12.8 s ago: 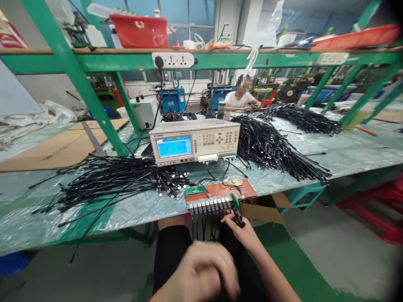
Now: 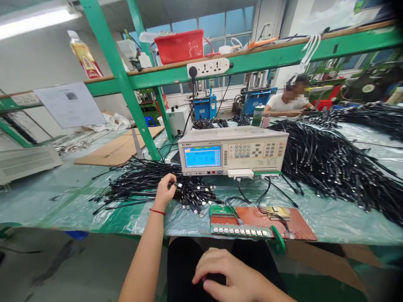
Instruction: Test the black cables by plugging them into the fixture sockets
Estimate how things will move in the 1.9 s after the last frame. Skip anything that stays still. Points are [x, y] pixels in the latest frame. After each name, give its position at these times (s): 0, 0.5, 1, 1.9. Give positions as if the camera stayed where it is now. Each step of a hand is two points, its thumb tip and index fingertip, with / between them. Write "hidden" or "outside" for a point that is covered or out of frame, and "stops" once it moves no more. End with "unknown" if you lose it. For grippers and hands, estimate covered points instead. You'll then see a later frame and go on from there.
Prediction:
bunch of black cables: [171, 183] [178, 187] [173, 185] [183, 202]
left hand: [175, 184]/[178, 183] [178, 187]/[185, 184] [180, 184]/[182, 181] [185, 202]/[192, 201]

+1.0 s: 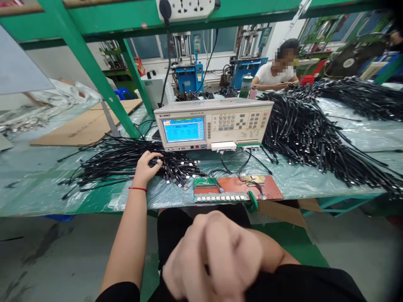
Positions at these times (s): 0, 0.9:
bunch of black cables: [154, 163] [166, 178]
left hand: [161, 161]/[164, 158] [169, 178]/[175, 177]

